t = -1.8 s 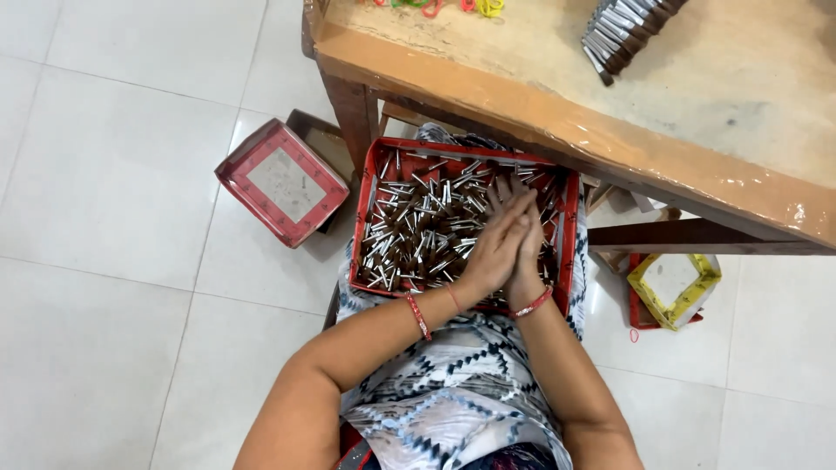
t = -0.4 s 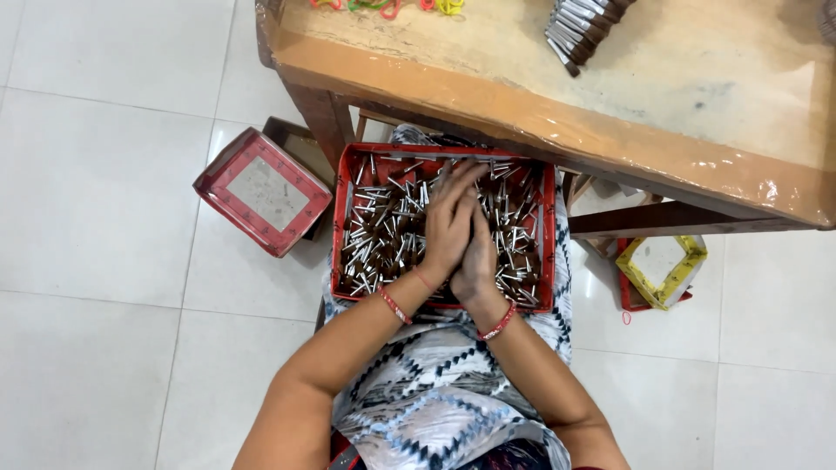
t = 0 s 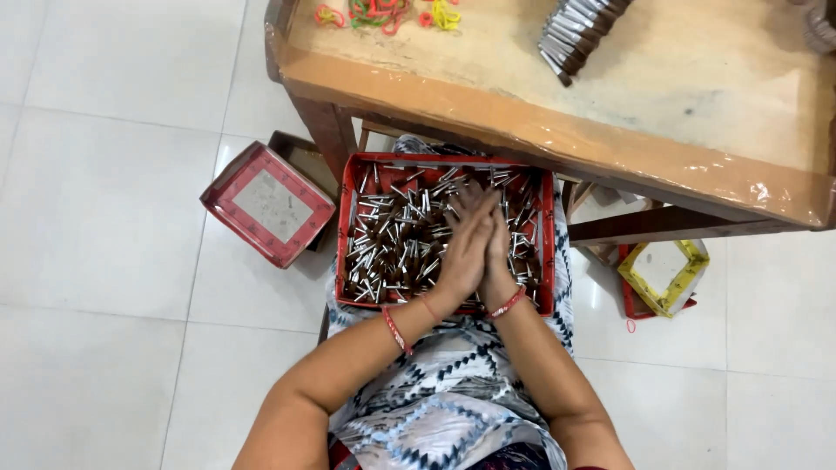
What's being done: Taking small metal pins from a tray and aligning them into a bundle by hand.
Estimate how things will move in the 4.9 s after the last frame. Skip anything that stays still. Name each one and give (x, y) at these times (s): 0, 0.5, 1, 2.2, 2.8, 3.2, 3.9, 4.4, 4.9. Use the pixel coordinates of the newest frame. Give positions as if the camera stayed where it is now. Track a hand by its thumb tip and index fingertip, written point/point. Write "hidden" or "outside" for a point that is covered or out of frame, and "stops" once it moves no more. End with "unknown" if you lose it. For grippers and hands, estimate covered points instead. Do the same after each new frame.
left hand: (480, 208)/(489, 186) (460, 202)/(466, 176) (485, 212)/(495, 188) (471, 199)/(482, 173) (477, 207)/(488, 181) (470, 198)/(483, 172) (482, 211)/(493, 192) (477, 212)/(487, 188) (466, 205)/(476, 183)
right hand: (484, 203)/(463, 189) (467, 204)/(445, 191) (478, 207)/(456, 192) (493, 189)/(461, 180) (503, 190)/(455, 178) (493, 189)/(451, 181) (496, 190)/(465, 181) (488, 187)/(458, 176) (490, 186)/(462, 177)

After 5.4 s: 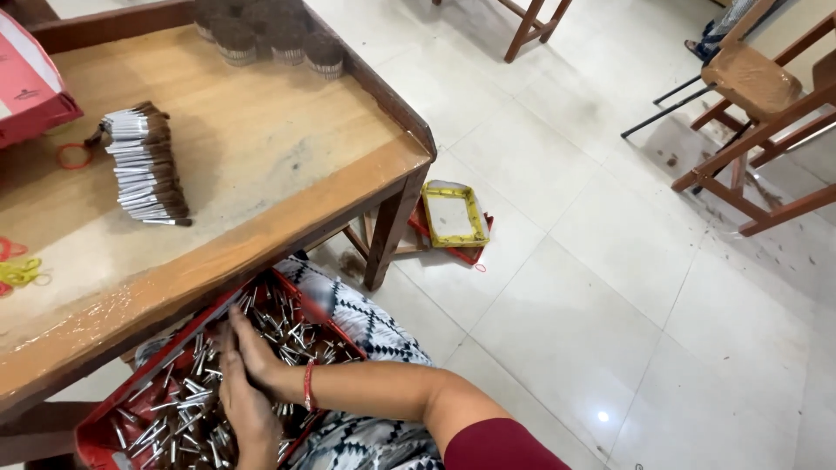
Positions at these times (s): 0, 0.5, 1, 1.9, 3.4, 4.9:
left hand: (217, 359)/(225, 340) (214, 360)/(214, 335) (225, 358)/(226, 331) (216, 356)/(218, 330) (218, 358)/(218, 330) (198, 409)/(206, 354)
right hand: (209, 346)/(202, 353) (220, 329)/(208, 340) (219, 328)/(205, 326) (229, 324)/(216, 334) (214, 338)/(205, 346) (299, 342)/(279, 350)

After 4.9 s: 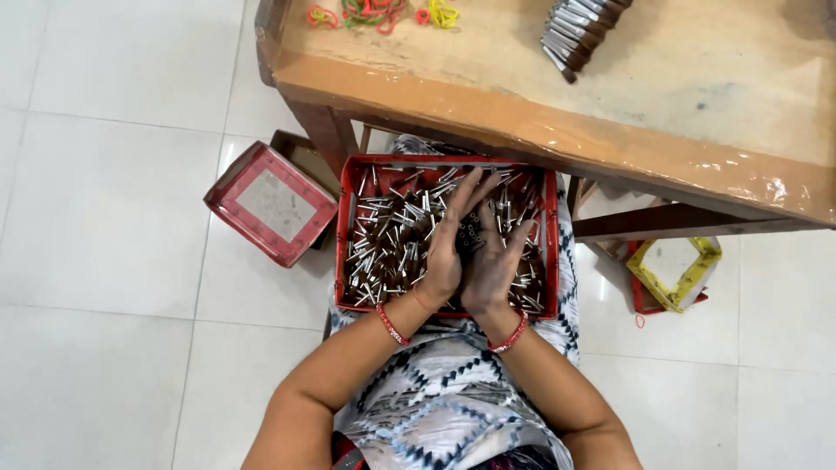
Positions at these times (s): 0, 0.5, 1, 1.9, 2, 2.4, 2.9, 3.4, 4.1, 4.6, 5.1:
bundle of metal pins with brown bristles: (472, 235) (477, 240) (477, 237) (478, 231) (476, 235) (467, 248) stops
left hand: (452, 210)/(478, 169) (448, 220)/(486, 175) (480, 212)/(497, 183) (458, 209)/(469, 182) (458, 220)/(470, 198) (464, 241)/(477, 203) (453, 240)/(469, 190) (468, 264)/(491, 242) (464, 249)/(471, 210) (458, 250)/(467, 196) (454, 250)/(458, 208)
right hand: (528, 224)/(489, 208) (546, 240)/(486, 208) (514, 211)/(480, 202) (472, 225)/(464, 210) (474, 229)/(469, 212) (479, 239)/(469, 218) (472, 241)/(460, 217) (475, 249)/(491, 194) (475, 248)/(471, 231) (474, 246)/(471, 236) (473, 249)/(465, 237)

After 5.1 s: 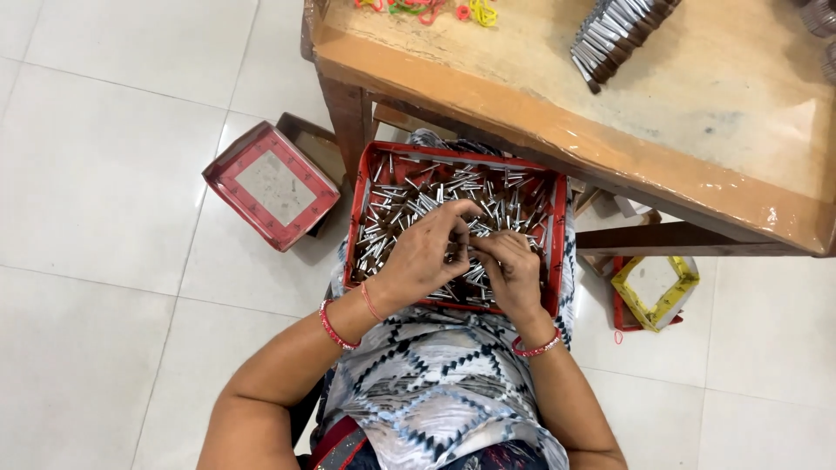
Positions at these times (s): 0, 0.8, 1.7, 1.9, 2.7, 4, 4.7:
bundle of metal pins with brown bristles: hidden hidden hidden hidden (572, 21) (579, 7) (639, 25)
left hand: (463, 249)/(474, 209) (361, 190)/(354, 155) (409, 208)/(407, 175) (409, 210)/(412, 185) (408, 209)/(412, 197) (420, 218)/(422, 206) (425, 203)/(429, 191)
right hand: (478, 252)/(472, 240) (500, 283)/(499, 267) (549, 40)/outside outside (555, 46)/outside (560, 43)/(585, 13) (621, 14)/(623, 4)

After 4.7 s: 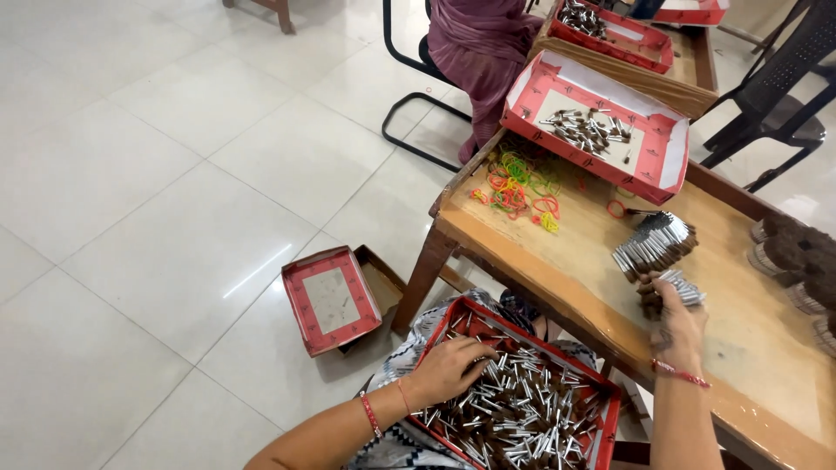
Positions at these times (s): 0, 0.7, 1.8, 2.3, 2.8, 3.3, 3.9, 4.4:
bundle of metal pins with brown bristles: (669, 292) (536, 382) (523, 354) hidden hidden hidden hidden hidden
left hand: (486, 366)/(492, 357) (530, 415)/(560, 364) (519, 312)/(531, 313) (549, 341)/(561, 332) (546, 339)/(555, 327) (546, 338)/(558, 327) (544, 343)/(552, 332) (535, 330)/(541, 320)
right hand: (655, 282)/(656, 276) (529, 364)/(525, 345) (542, 338)/(524, 322) (545, 333)/(522, 317) (543, 334)/(517, 323) (549, 339)/(525, 325) (549, 347)/(529, 335) (550, 345)/(531, 331)

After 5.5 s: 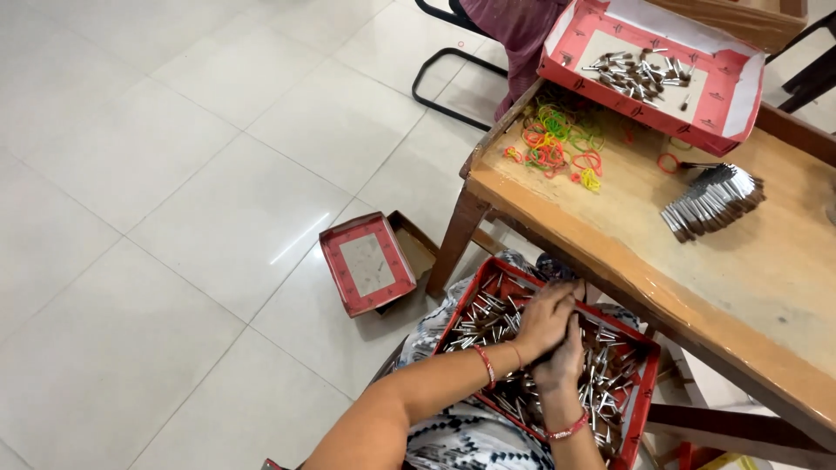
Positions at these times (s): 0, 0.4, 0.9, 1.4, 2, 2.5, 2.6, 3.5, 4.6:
left hand: (578, 306)/(583, 293) (576, 315)/(581, 302) (585, 325)/(591, 308) (606, 356)/(601, 322) (541, 353)/(541, 345) (549, 352)/(544, 340) (547, 334)/(546, 323) (598, 347)/(609, 330) (586, 324)/(593, 305)
right hand: (582, 315)/(559, 302) (575, 319)/(557, 301) (578, 317)/(564, 292) (603, 351)/(587, 309) (607, 357)/(594, 328) (612, 356)/(587, 329) (621, 360)/(588, 329) (600, 352)/(587, 325) (590, 338)/(576, 320)

